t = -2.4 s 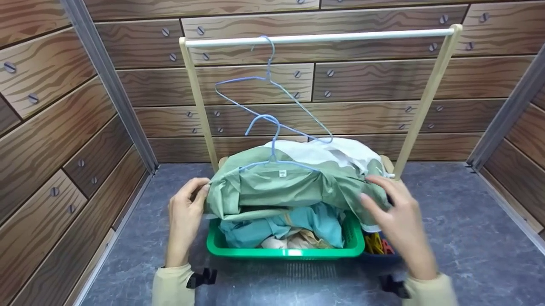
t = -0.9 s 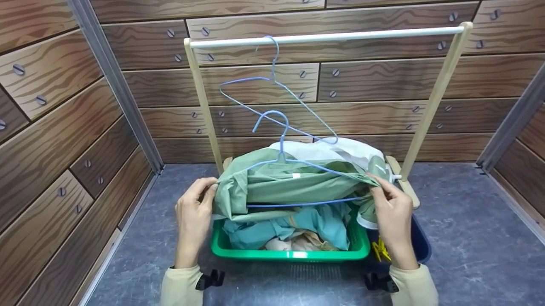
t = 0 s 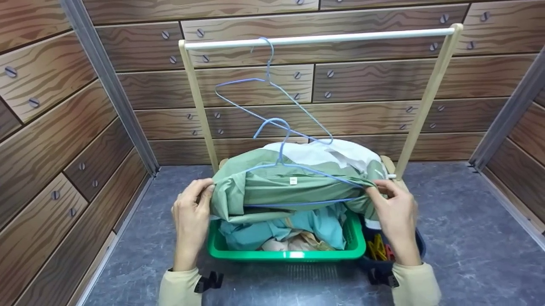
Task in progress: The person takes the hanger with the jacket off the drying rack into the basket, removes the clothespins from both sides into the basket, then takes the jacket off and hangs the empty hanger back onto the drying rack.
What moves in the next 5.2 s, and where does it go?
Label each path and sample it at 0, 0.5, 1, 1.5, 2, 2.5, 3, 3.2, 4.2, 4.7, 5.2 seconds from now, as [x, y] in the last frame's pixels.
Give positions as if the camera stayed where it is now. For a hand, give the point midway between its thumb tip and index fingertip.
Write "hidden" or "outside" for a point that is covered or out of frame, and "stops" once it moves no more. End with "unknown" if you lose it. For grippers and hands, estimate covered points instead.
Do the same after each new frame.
blue wire hanger: [285, 184] [288, 178] [279, 171] [276, 170] [279, 173] [282, 187] [284, 189] [284, 188] [285, 190] [297, 184] [301, 184]
green and white jacket: [300, 181] [300, 181] [293, 182] [292, 186] [293, 188] [294, 188] [290, 189] stops
left hand: [225, 188] [228, 188] [222, 187] [224, 187] [225, 188] [228, 189] [247, 184] [238, 186] [230, 188] [213, 183] [206, 188]
right hand: [373, 185] [377, 185] [358, 194] [318, 222] [338, 211] [359, 190] [358, 194] [360, 192] [363, 193] [376, 191] [382, 192]

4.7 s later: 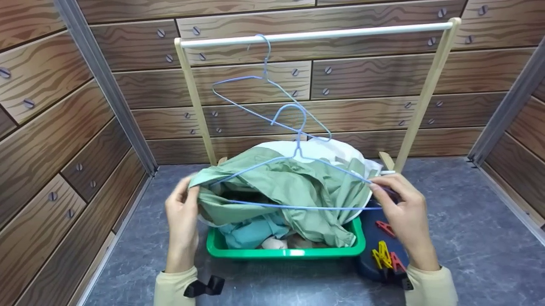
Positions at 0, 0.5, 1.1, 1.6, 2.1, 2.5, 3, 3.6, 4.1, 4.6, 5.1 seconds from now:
blue wire hanger: [295, 182] [299, 182] [308, 174] [307, 173] [307, 172] [307, 173] [307, 174] [306, 174] [310, 168] [361, 167] [392, 167]
left hand: [211, 182] [204, 187] [234, 201] [286, 228] [290, 235] [271, 219] [215, 158] [211, 135] stops
right hand: [374, 188] [380, 189] [388, 186] [386, 187] [386, 186] [386, 185] [386, 186] [385, 186] [391, 183] [444, 185] [468, 186]

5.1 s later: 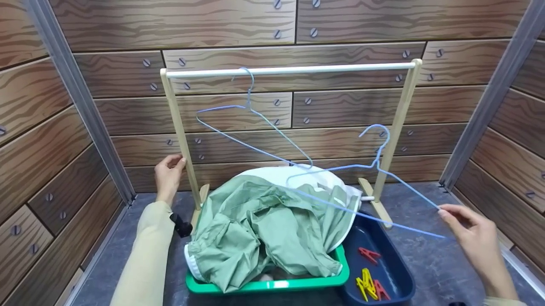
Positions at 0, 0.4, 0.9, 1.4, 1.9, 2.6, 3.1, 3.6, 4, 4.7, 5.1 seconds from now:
blue wire hanger: [370, 193] [370, 165] [358, 124] [350, 119] [340, 125] stops
left hand: [195, 161] [195, 162] [196, 162] [196, 162] [195, 163] [230, 189] [259, 203] [249, 198] [244, 192] [227, 208] [226, 231]
right hand: [441, 211] [439, 186] [423, 138] [410, 128] [394, 140] [353, 185] [328, 200] [331, 202] [324, 188] [311, 209] [318, 224]

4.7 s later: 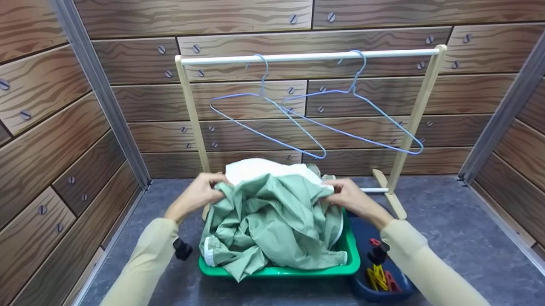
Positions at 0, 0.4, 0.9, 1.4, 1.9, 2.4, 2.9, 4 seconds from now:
green and white jacket: [276, 214] [277, 220] [276, 220] [277, 217] [278, 221] [278, 220] [279, 216] [280, 228]
left hand: [239, 195] [238, 218] [242, 219] [246, 175] [249, 191] [241, 186] [240, 186] [242, 230]
right hand: [323, 199] [330, 215] [334, 212] [336, 177] [317, 184] [320, 182] [324, 189] [336, 233]

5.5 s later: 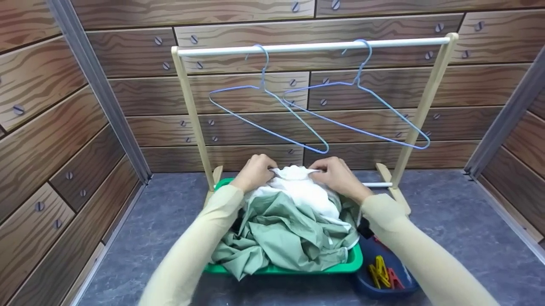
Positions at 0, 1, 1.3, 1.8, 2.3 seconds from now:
left hand: [281, 177] [249, 199] [219, 234] [231, 247] [251, 236]
right hand: [315, 177] [339, 194] [355, 209] [349, 209] [355, 196]

